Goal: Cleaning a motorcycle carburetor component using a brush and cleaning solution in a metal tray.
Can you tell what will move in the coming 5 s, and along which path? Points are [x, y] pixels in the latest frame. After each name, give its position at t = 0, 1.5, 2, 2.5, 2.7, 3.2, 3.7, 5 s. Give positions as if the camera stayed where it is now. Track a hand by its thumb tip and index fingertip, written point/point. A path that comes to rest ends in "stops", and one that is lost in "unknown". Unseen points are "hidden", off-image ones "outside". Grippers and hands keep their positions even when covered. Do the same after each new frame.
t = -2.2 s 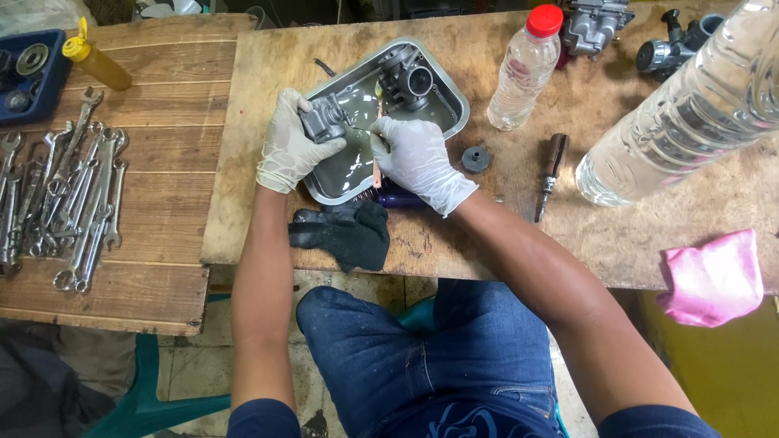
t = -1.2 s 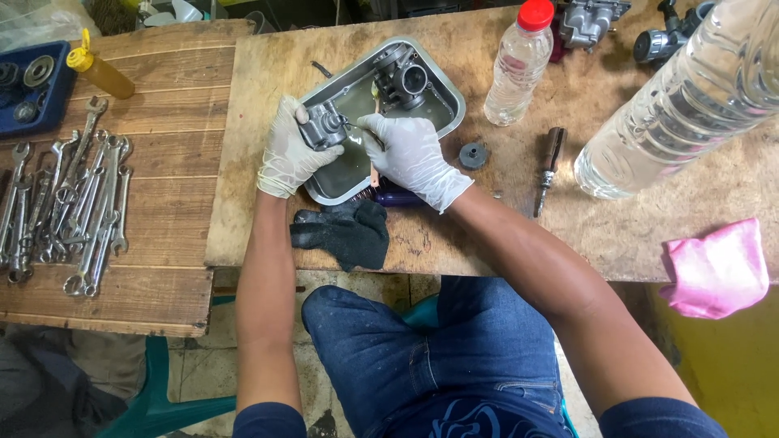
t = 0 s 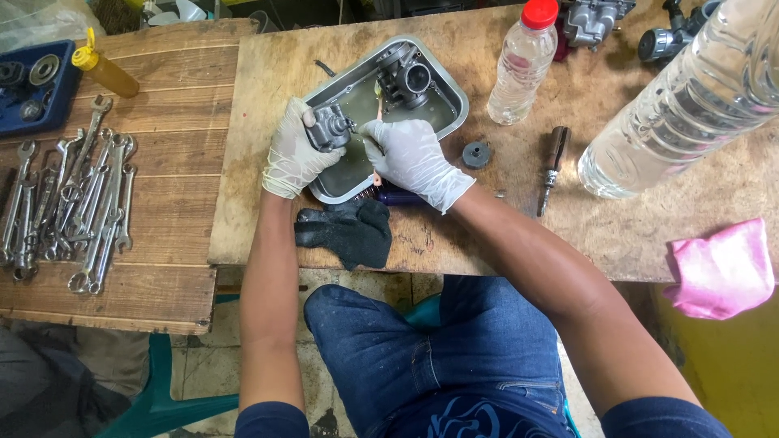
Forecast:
left hand: [340, 156]/[310, 123] [329, 149]/[287, 115] [340, 148]/[295, 119] [343, 152]/[302, 124] [347, 156]/[305, 128] [358, 158]/[313, 137] [360, 158]/[321, 139] [352, 146]/[313, 133]
right hand: [367, 140]/[371, 139] [369, 135]/[367, 128] [368, 139]/[377, 139] [365, 141]/[374, 144] [364, 138]/[373, 141] [363, 136]/[371, 131] [361, 139]/[356, 107] [359, 141]/[361, 111]

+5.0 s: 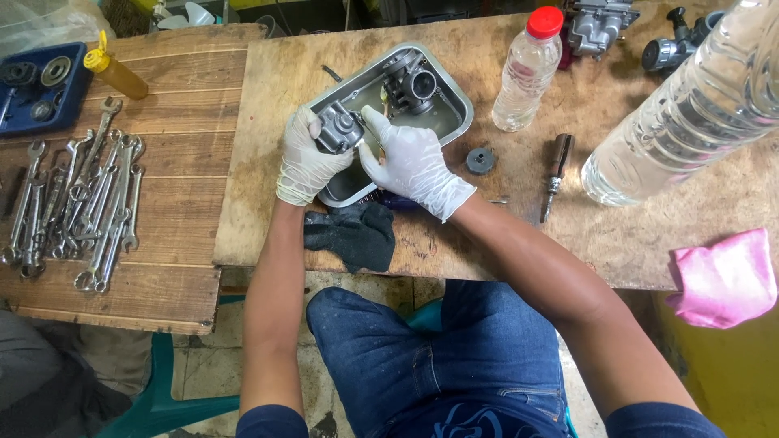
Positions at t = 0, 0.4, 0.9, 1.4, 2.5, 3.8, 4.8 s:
small gray carburetor float bowl: [338, 128] [336, 126] [337, 129] [335, 129] [330, 118] [312, 112] [322, 122]
peach toothbrush: [386, 112] [386, 112] [386, 112] [386, 112] [386, 112] [386, 112] [369, 132]
thin metal wire: hidden hidden hidden [365, 129] [367, 123] [381, 113] [382, 220]
left hand: [356, 149]/[318, 136] [358, 150]/[311, 132] [364, 156]/[314, 132] [366, 158]/[313, 133] [362, 140]/[310, 128] [336, 134]/[292, 125] [344, 145]/[310, 121]
right hand: [364, 144]/[366, 115] [373, 136]/[378, 140] [370, 135]/[379, 137] [371, 140]/[379, 136] [374, 136]/[382, 135] [396, 124]/[387, 122] [379, 164]/[383, 157]

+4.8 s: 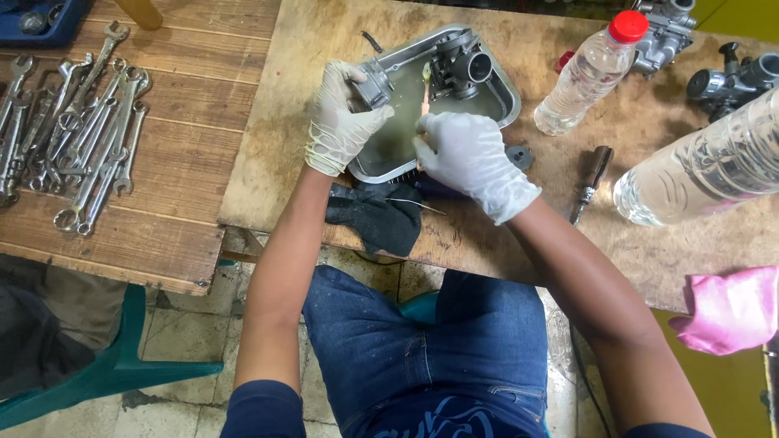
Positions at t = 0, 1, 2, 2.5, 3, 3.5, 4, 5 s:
small gray carburetor float bowl: [371, 85] [378, 97] [386, 102] [386, 101] [383, 98] [386, 98] [388, 101] [397, 104]
peach toothbrush: [425, 107] [443, 116] [452, 121] [443, 105] [411, 127] [408, 124] [413, 128] [443, 134]
left hand: [388, 115]/[360, 82] [389, 124]/[374, 101] [386, 135]/[367, 133] [391, 134]/[370, 82] [388, 132]/[371, 90] [386, 132]/[371, 91] [393, 131]/[377, 90] [396, 131]/[382, 98]
right hand: [423, 143]/[427, 136] [455, 145]/[449, 138] [474, 140]/[456, 114] [468, 125]/[454, 104] [436, 150]/[422, 126] [427, 147]/[415, 123] [436, 149]/[417, 126] [472, 138]/[456, 124]

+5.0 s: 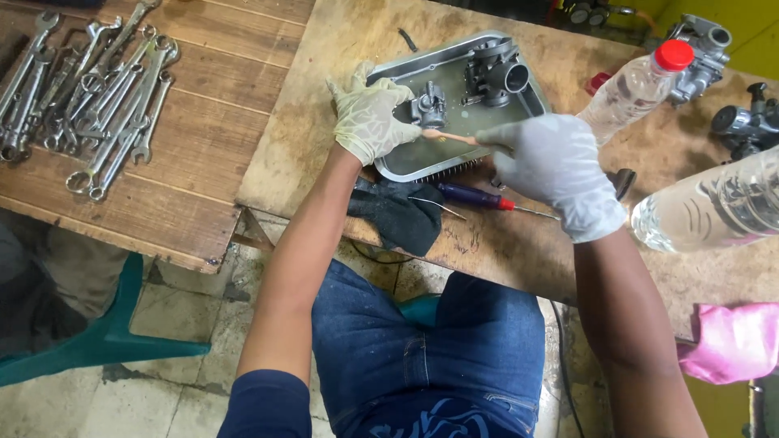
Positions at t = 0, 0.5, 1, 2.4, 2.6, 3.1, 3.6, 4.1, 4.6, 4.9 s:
peach toothbrush: [472, 141] [453, 123] [452, 119] [460, 121] [460, 139] [460, 134] [450, 113] [465, 126] [466, 130] [466, 134]
right hand: [503, 148]/[487, 132] [470, 122]/[453, 115] [467, 126]/[453, 113] [484, 149]/[466, 122] [482, 164]/[466, 138] [481, 165]/[465, 137] [462, 138]/[454, 117] [475, 148]/[469, 128] [473, 153]/[467, 131] [472, 156]/[464, 136]

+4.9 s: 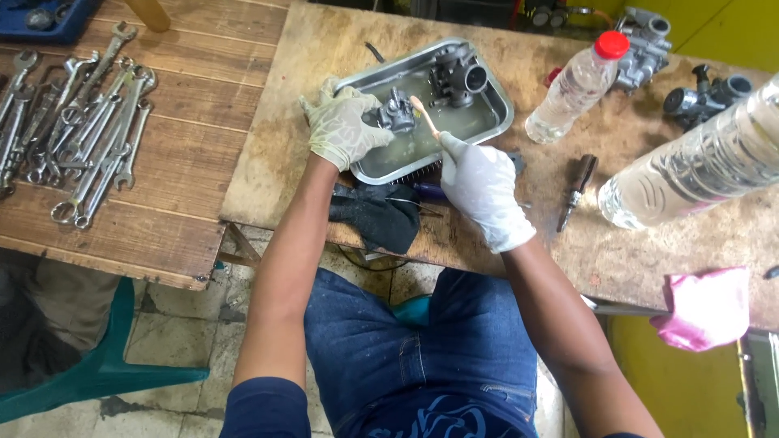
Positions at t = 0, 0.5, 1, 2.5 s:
peach toothbrush: [437, 134] [435, 153] [421, 144] [410, 114]
right hand: [445, 153]/[436, 135] [448, 176]/[436, 151] [439, 174]/[419, 142] [425, 136]/[413, 112]

